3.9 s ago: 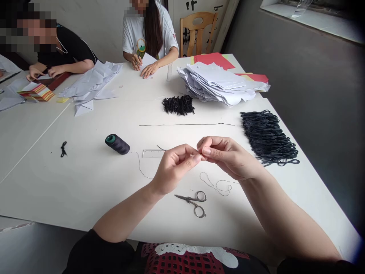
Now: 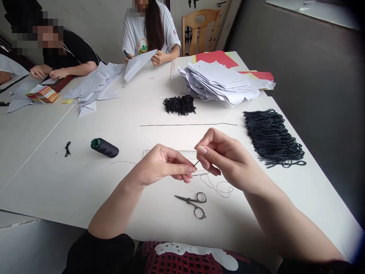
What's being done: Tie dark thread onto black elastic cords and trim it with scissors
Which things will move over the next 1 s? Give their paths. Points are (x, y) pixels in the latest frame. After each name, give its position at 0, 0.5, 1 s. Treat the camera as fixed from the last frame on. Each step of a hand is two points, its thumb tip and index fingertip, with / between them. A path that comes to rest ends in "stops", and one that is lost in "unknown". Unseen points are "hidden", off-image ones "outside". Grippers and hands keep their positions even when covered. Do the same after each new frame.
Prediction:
black cord strand: (196, 163) (200, 173) (200, 177)
left hand: (197, 169)/(196, 172) (199, 181)/(199, 183) (200, 179)/(197, 183)
right hand: (197, 146)/(205, 155) (205, 154)/(212, 164) (207, 158)/(215, 167)

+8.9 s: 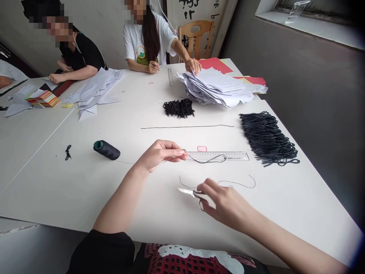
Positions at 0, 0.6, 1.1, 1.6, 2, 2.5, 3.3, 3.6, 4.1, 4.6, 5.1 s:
small metal scissors: (195, 195) (211, 169) (213, 165) (210, 177) (207, 183) (205, 196) (207, 189) (204, 192) (203, 191) (198, 187) (197, 186)
black cord strand: (206, 161) (217, 157) (219, 156) (217, 156) stops
left hand: (185, 152)/(185, 156) (193, 156)/(188, 161) (191, 155)/(183, 161) (188, 140)/(187, 147) (188, 144)/(193, 150) (197, 153)/(194, 152) (194, 154)/(195, 153) (194, 156)/(197, 155) stops
right hand: (208, 197)/(201, 195) (201, 173)/(205, 182) (206, 168)/(198, 175) (214, 187)/(207, 196) (205, 192)/(207, 197) (201, 209)/(204, 205) (202, 197)/(198, 197) (197, 202)/(203, 204) (195, 200)/(202, 203) (190, 198)/(203, 198) (190, 195)/(202, 197)

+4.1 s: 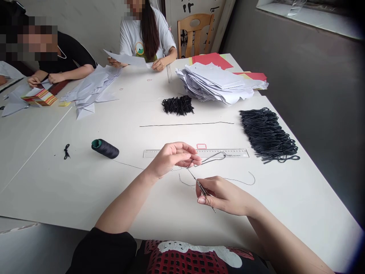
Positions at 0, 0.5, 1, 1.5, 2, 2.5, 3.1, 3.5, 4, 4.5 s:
small metal scissors: (202, 189) (198, 185) (197, 184) (193, 194) (180, 199) stops
black cord strand: (215, 155) (215, 155) (214, 155) (215, 156) (215, 156) (217, 156) (205, 158) (203, 157) (192, 147) (187, 144)
left hand: (194, 154)/(196, 155) (194, 154)/(196, 154) (194, 154)/(196, 155) (185, 159)/(196, 155) (194, 157)/(196, 149) (199, 155)/(196, 154) (198, 152)/(197, 154) (165, 141)/(162, 141) (145, 142)/(142, 143) (133, 146)/(135, 141)
right hand: (194, 198)/(202, 201) (189, 196)/(203, 195) (190, 192)/(202, 195) (202, 197)/(198, 196) (192, 198)/(182, 197) (187, 201)/(181, 198) (198, 175)/(200, 166) (223, 158)/(225, 168) (237, 145)/(245, 155) (246, 139)/(250, 149)

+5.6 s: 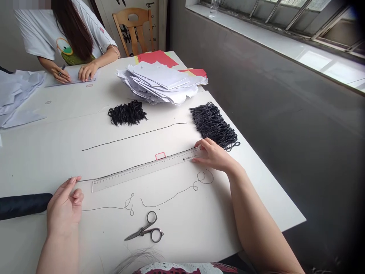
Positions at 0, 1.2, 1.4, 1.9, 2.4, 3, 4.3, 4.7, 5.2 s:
black cord strand: (143, 164) (149, 163) (149, 164) (151, 163) (149, 164) (140, 159) (138, 141) stops
right hand: (193, 160)/(196, 149) (194, 159)/(198, 152) (193, 159)/(198, 152) (192, 160)/(198, 152) (187, 170)/(182, 158) (184, 154)/(185, 145) (178, 134)/(184, 126) (179, 132)/(185, 124) (170, 136)/(171, 130)

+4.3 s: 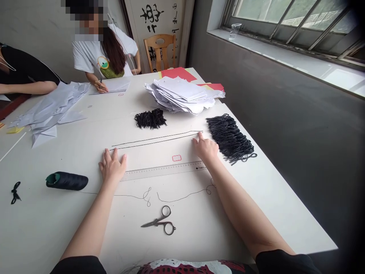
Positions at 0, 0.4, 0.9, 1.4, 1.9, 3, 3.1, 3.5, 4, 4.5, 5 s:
black cord strand: (158, 142) (158, 140) (158, 140) (158, 139) (164, 142) (160, 153) (160, 151) (186, 134) (191, 128) (196, 133) (197, 134)
black cord strand: (158, 137) (158, 137) (158, 137) (156, 138) (163, 145) (152, 164) (152, 161) (179, 143) (190, 132) (197, 137) (197, 138)
left hand: (124, 154)/(115, 149) (125, 152)/(115, 148) (122, 154)/(110, 149) (124, 154)/(116, 146) (160, 134)/(168, 141) (156, 147)/(155, 156) (158, 148)/(156, 158) (150, 145)/(148, 155) (174, 153)/(196, 152) (192, 156)/(193, 171) (191, 156)/(188, 168)
right hand: (195, 139)/(201, 133) (195, 138)/(201, 131) (187, 140)/(188, 135) (166, 136)/(163, 137) (172, 137)/(171, 140) (161, 153)/(154, 142) (158, 155)/(153, 150) (190, 133)/(192, 140) (195, 126)/(194, 136) (201, 117)/(206, 126) (202, 114)/(205, 121)

